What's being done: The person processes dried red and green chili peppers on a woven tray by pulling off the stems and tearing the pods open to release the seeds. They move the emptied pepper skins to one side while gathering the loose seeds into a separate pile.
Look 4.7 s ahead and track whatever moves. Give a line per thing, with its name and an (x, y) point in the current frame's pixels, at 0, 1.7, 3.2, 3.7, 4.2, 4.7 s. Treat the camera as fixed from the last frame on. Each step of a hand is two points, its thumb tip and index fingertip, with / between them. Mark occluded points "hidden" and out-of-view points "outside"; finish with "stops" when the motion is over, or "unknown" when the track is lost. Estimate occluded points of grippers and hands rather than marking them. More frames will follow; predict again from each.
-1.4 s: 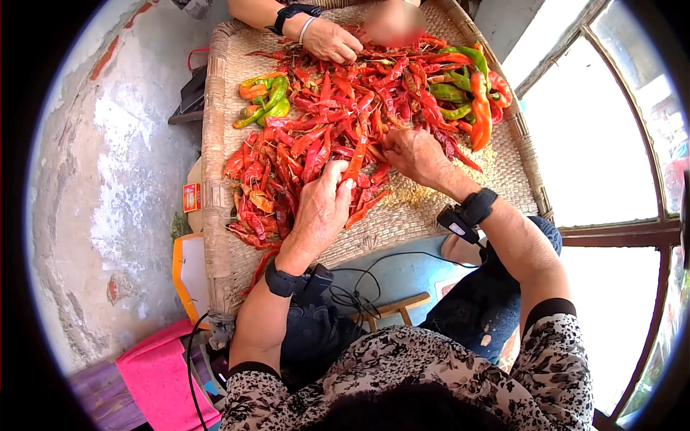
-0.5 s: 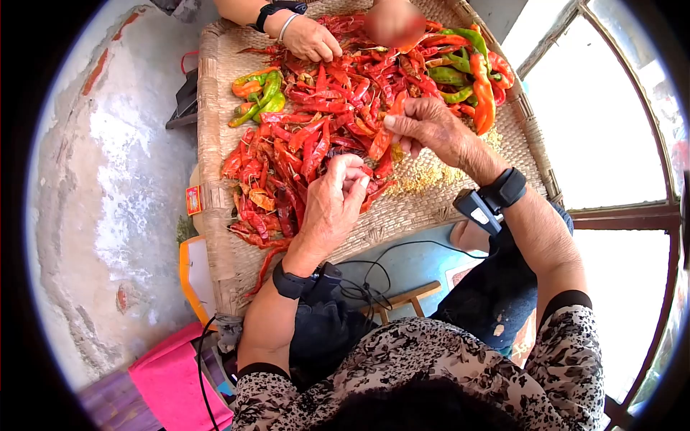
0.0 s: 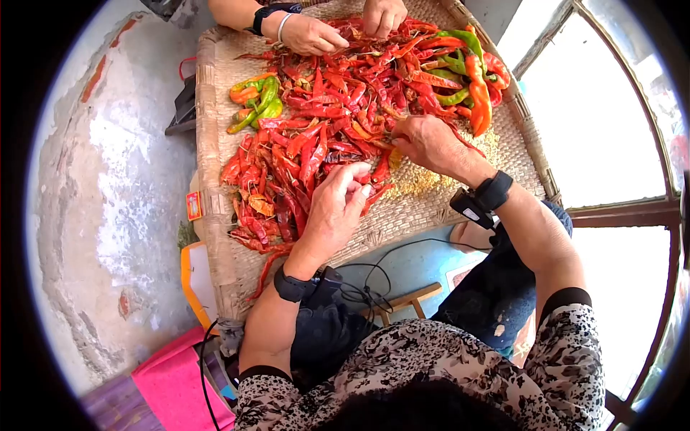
left hand: (369, 182)/(367, 169) (369, 183)/(384, 177) (382, 194)/(383, 190) (348, 179)/(368, 171) (374, 233)/(372, 193) (383, 192)/(383, 188)
right hand: (397, 141)/(398, 133) (366, 207)/(356, 161) (368, 141)/(372, 124) (345, 202)/(330, 152) (344, 248)/(324, 214) (361, 162)/(356, 116)

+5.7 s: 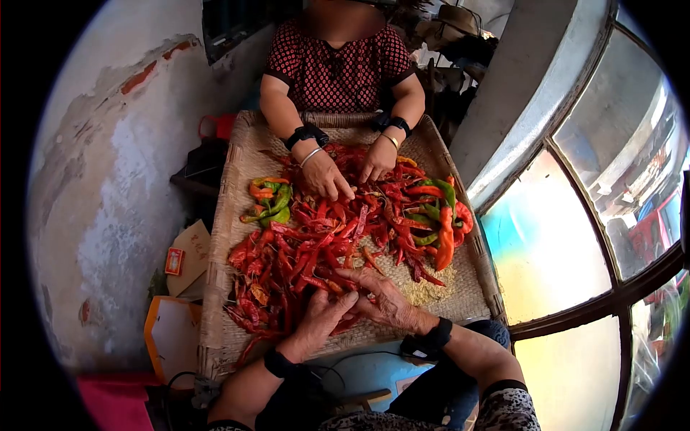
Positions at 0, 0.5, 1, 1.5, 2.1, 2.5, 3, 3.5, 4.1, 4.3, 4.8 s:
small orange dried chili: (338, 285) (340, 293) (343, 293) (360, 304) hidden hidden hidden hidden hidden hidden hidden
long wrinkled red chili: (313, 281) (313, 281) (315, 282) (333, 292) (338, 297) (352, 292) (349, 286) (323, 274) (333, 279) stops
short dried red chili: hidden hidden hidden hidden hidden hidden hidden (353, 276) (359, 267) (387, 230) hidden
left hand: (350, 288)/(353, 284) (344, 286)/(346, 286) (344, 286)/(351, 288) (360, 300)/(368, 306) (363, 315)/(366, 305) (363, 310)/(368, 308) (363, 305)/(367, 303) (341, 286)/(346, 286) (351, 294)/(355, 290) stops
right hand: (353, 296)/(340, 267) (368, 278)/(351, 253) (372, 273)/(371, 266) (375, 259)/(370, 269) (378, 253)/(377, 245) (367, 279)/(369, 277) (354, 266)/(352, 230) (353, 282)/(346, 270) (361, 275)/(361, 271) (393, 228)/(387, 235) (371, 286)/(370, 279)

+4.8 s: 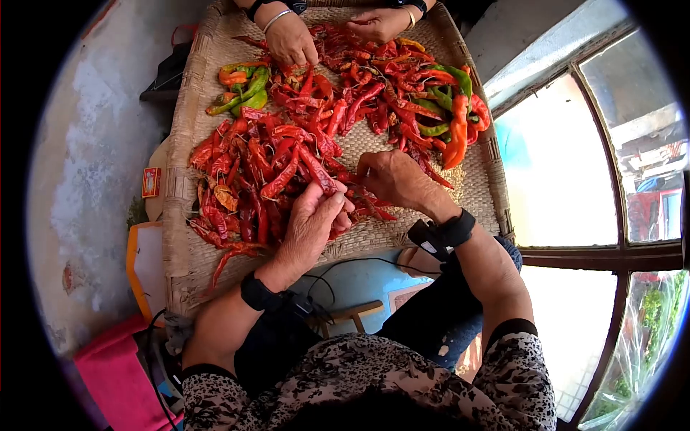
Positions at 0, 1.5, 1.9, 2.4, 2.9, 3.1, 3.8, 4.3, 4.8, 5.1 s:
long wrinkled red chili: (316, 169) (306, 163) (296, 160) (310, 167) (309, 165) (313, 167) stops
thin dark red chili: hidden hidden (343, 171) (392, 87) hidden hidden hidden hidden hidden hidden
curved dark red chili: hidden hidden hidden (385, 169) (374, 162) (374, 167) (376, 142) hidden hidden hidden
left hand: (339, 194)/(345, 189) (327, 179)/(335, 176) (320, 177)/(328, 174) (330, 185)/(338, 181) (330, 184)/(338, 180) (333, 186)/(341, 183) (338, 191)/(345, 188) (339, 192)/(345, 183) unknown
right hand: (365, 181)/(365, 173) (342, 168)/(333, 135) (337, 180)/(329, 168) (403, 118)/(403, 92) (392, 159)/(396, 154) (390, 165)/(394, 160) (407, 150)/(408, 145) (381, 161)/(371, 148) (391, 127)/(381, 106) (368, 154)/(363, 145)

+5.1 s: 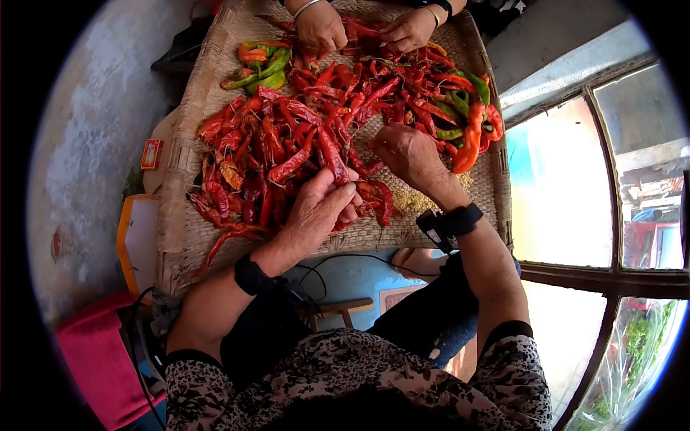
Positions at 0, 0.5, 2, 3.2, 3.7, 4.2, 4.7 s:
long wrinkled red chili: (332, 156) (331, 155) (327, 150) (325, 149) stops
tapered dried red chili: hidden hidden (380, 207) (372, 194) (409, 117) hidden hidden
right hand: (382, 149)/(378, 139) (361, 167)/(363, 150) (387, 184)/(389, 168) (394, 194)/(396, 187) (438, 120)/(428, 115) (352, 222)/(359, 206) (413, 123)/(412, 108)

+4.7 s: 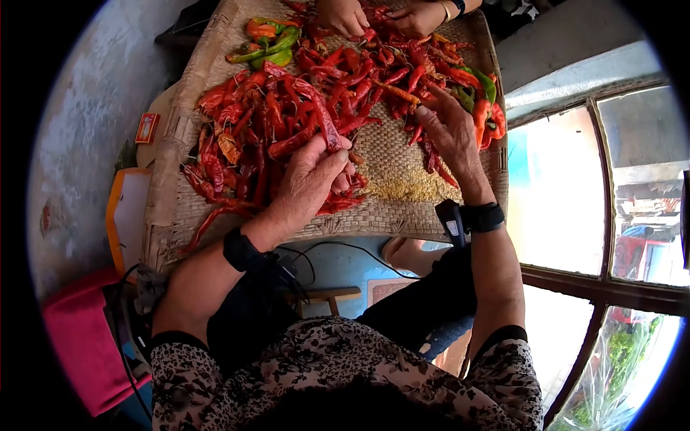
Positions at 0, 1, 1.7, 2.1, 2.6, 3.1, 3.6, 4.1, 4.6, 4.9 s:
smooth pointed red chili: hidden (346, 163) (350, 155) (376, 189) (376, 190) hidden hidden hidden hidden hidden
handful of long red chilies: hidden hidden hidden hidden hidden (345, 152) (331, 149) (293, 108) (280, 96) (284, 97)
left hand: (343, 147)/(352, 142) (364, 171)/(365, 172) (363, 179)/(364, 182) (375, 205)/(370, 200) (373, 205)/(371, 198) (360, 159)/(369, 169) (353, 158)/(354, 168) (320, 118)/(331, 122) (312, 108)/(322, 110) (316, 109)/(327, 116)
right hand: (420, 111)/(419, 97) (374, 158)/(362, 140) (372, 155)/(374, 157) (395, 120)/(399, 94) (371, 152)/(373, 141) (376, 189)/(369, 179) (458, 101)/(466, 85) (380, 154)/(374, 145) (334, 203)/(324, 159) (359, 173)/(352, 151)

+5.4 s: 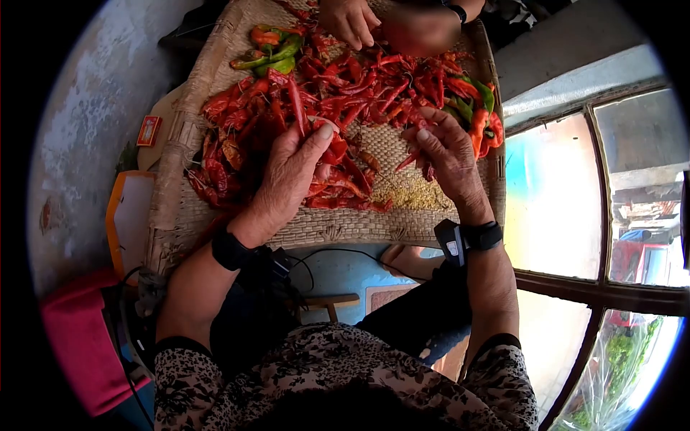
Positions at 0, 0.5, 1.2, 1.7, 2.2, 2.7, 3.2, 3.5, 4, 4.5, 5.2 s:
handful of long red chilies: (299, 112) (296, 111) (294, 106) (296, 108) (294, 105) (289, 103) (293, 105) (296, 106) (300, 107) (310, 116) (315, 119)
bright red dried chili: hidden hidden hidden hidden hidden (377, 151) (352, 175) (456, 86) hidden hidden hidden
left hand: (327, 121)/(336, 130) (327, 119)/(336, 128) (324, 117)/(334, 124) (326, 121)/(334, 126) (325, 119)/(333, 125) (319, 116)/(329, 119) (323, 116)/(333, 124) (326, 118)/(334, 125) (329, 122)/(337, 130) (337, 130)/(342, 140) (341, 134)/(348, 141)
right hand: (430, 122)/(427, 104) (364, 173)/(365, 161) (369, 172)/(369, 162) (443, 127)/(437, 120) (346, 192)/(344, 176) (438, 115)/(433, 106) (368, 182)/(369, 174) (450, 110)/(445, 103) (362, 169)/(364, 152) (380, 162)/(375, 158) (399, 137)/(391, 125)

